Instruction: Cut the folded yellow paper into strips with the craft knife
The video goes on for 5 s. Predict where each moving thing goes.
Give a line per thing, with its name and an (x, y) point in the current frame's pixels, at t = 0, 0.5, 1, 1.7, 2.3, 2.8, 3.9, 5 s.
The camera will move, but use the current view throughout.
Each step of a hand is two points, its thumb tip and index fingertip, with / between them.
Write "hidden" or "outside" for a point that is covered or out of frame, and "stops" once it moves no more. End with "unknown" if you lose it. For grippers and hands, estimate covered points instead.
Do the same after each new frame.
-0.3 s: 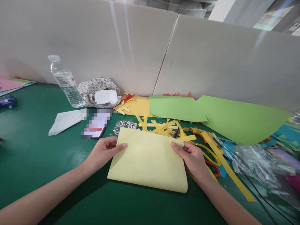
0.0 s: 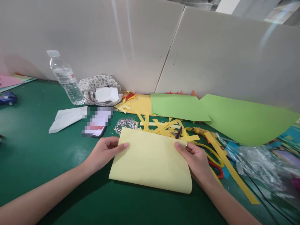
left hand: (129, 144)/(126, 149) (130, 147)/(128, 148) (132, 148)/(128, 150) (132, 147)/(129, 148) (129, 142)/(127, 148) (125, 139)/(123, 145) (122, 134)/(121, 135) (123, 135)/(121, 137)
right hand: (174, 142)/(173, 145) (175, 144)/(177, 148) (177, 144)/(180, 151) (177, 144)/(180, 149) (177, 142)/(178, 148) (176, 142)/(176, 145) (174, 145)/(177, 149) (176, 144)/(178, 148)

